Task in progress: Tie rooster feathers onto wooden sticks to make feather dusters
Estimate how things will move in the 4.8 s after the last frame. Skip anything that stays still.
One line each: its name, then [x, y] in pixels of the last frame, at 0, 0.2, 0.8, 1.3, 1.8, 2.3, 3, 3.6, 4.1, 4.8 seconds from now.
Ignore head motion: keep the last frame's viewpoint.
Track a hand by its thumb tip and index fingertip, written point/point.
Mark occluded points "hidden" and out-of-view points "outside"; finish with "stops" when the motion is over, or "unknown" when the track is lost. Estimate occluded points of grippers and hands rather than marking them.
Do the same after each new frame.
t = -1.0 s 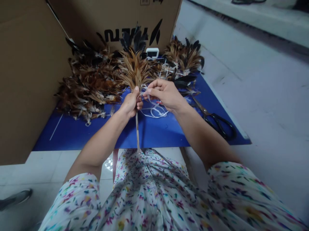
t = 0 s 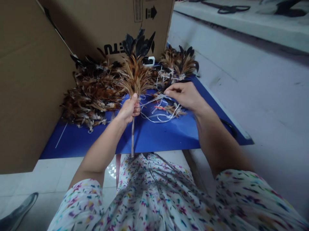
feather duster on wooden stick: [135, 81] [136, 81] [143, 79] [156, 85] [161, 85] [162, 85] [153, 87] [136, 77] [110, 74] [122, 98]
white binding string: [157, 110] [158, 114] [157, 116] [161, 116] [160, 118] [157, 118] [156, 114] [151, 107] [145, 91] [111, 29]
left hand: [138, 91]/[135, 103] [139, 91]/[136, 104] [145, 91]/[139, 106] [155, 97]/[146, 108] [160, 100]/[150, 110] [161, 106]/[147, 110] [145, 105]/[143, 107] [116, 92]/[117, 93] [81, 81]/[84, 85] [77, 82]/[83, 101]
right hand: [164, 93]/[165, 95] [159, 103]/[160, 103] [145, 114]/[146, 115] [152, 107]/[152, 108] [155, 103]/[154, 105] [155, 103]/[154, 105] [161, 104]/[160, 105] [159, 109]/[159, 113] [159, 88]/[157, 96] outside/[116, 14]

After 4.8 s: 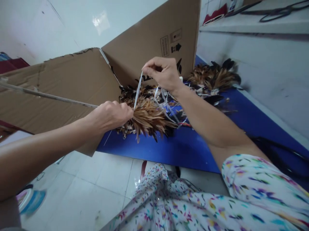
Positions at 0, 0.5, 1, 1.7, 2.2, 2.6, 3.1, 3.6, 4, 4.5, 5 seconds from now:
feather duster on wooden stick: [145, 116] [155, 133] [148, 100] [145, 102] [132, 98] [137, 116] [154, 123] [144, 92] [140, 92] [148, 98] [163, 102]
white binding string: [141, 80] [137, 111] [144, 137] [143, 134] [138, 114] [130, 84] [144, 105] [155, 122] [162, 132] [155, 134] [168, 134]
left hand: [123, 109]/[124, 116] [129, 120]/[129, 124] [123, 108]/[123, 108] [127, 107]/[128, 108] [117, 101]/[118, 104] [116, 107]/[114, 111] [124, 112]/[124, 113] [130, 108]/[128, 105] [137, 109]/[130, 112] [149, 112]/[141, 116] [158, 117]/[154, 120]
right hand: [141, 68]/[144, 73] [135, 105]/[137, 106] [138, 129]/[138, 132] [138, 128]/[138, 133] [144, 117]/[147, 120] [131, 77]/[132, 80] [130, 103]/[131, 105] unknown

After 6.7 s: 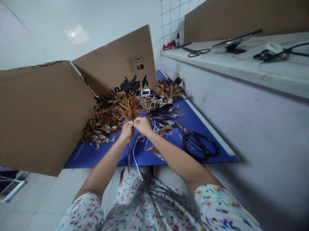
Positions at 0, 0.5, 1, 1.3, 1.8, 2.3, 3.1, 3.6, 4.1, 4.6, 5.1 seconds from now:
feather duster on wooden stick: [130, 109] [133, 109] [133, 110] [134, 111] [133, 109] [135, 111] [132, 117] [137, 122] stops
right hand: [133, 123]/[133, 124] [134, 121]/[135, 125] [133, 123]/[135, 125] [133, 124]/[137, 125] [132, 123]/[137, 124] [133, 124]/[137, 124] [134, 129]/[136, 129] [135, 135]/[135, 134] stops

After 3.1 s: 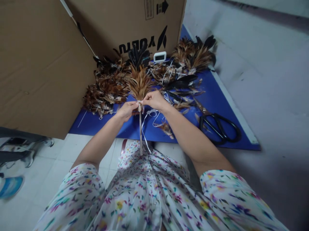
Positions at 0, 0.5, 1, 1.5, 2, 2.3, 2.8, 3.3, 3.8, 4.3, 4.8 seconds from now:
feather duster on wooden stick: [140, 87] [145, 94] [144, 95] [144, 94] [144, 94] [143, 94] [142, 94] stops
white binding string: [149, 114] [146, 116] [147, 116] [147, 116] [147, 116] [147, 116] [146, 116] [148, 116] [149, 119] [147, 121] [147, 121]
left hand: [142, 103]/[141, 106] [136, 110]/[139, 109] [137, 111]/[139, 109] [142, 114]/[138, 111] [137, 112]/[137, 112] [135, 108]/[136, 108] [138, 103]/[135, 105] [139, 107]/[138, 106] [141, 110]/[139, 109] [139, 110]/[141, 109] [137, 109]/[138, 109]
right hand: [141, 102]/[143, 103] [140, 109]/[141, 109] [141, 109]/[139, 109] [142, 109]/[140, 109] [141, 109]/[140, 109] [141, 111]/[139, 109] [141, 112]/[140, 109] [145, 109]/[140, 106] [145, 109]/[141, 106] [138, 109]/[136, 108] [144, 108]/[140, 106]

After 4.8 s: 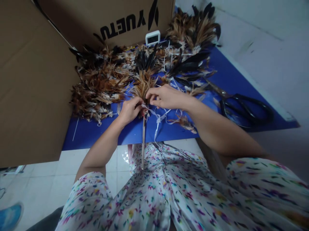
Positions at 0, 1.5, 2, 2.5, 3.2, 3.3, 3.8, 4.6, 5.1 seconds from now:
left hand: [142, 105]/[143, 105] [145, 107]/[140, 107] [143, 106]/[142, 108] [144, 109]/[143, 108] [143, 108]/[144, 107] [143, 108]/[143, 107] [143, 106]/[142, 106] [143, 107]/[143, 108] [147, 111]/[149, 112]
right hand: [152, 102]/[146, 102] [148, 103]/[143, 104] [148, 103]/[143, 104] [147, 103]/[142, 103] [148, 104]/[142, 103] [148, 103]/[144, 103] [150, 100]/[146, 102] [153, 100]/[150, 101] [157, 99]/[155, 99]

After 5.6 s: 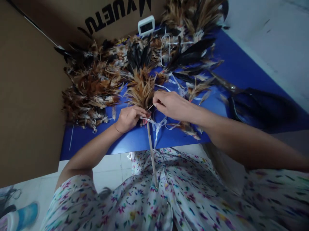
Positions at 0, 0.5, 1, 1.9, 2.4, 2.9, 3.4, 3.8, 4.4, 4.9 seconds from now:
feather duster on wooden stick: [142, 90] [145, 83] [150, 72] [148, 79] [148, 78] [149, 79] [149, 77] [151, 77] [148, 81] [148, 81]
white binding string: [157, 125] [157, 123] [159, 115] [162, 117] [160, 116] [160, 113] [161, 113] [161, 117] [161, 109] [159, 110]
left hand: [142, 114]/[144, 117] [143, 111]/[145, 114] [146, 105]/[143, 105] [149, 98]/[144, 100] [152, 99]/[146, 100] [153, 100]/[152, 101] [154, 103]/[152, 101] stops
right hand: [156, 103]/[154, 105] [157, 101]/[154, 105] [154, 89]/[155, 95] [157, 97]/[157, 98] [153, 99]/[156, 93] [154, 99]/[158, 91] [154, 99]/[157, 91] [151, 104]/[157, 92] [160, 91]/[160, 89] [157, 98]/[156, 91]

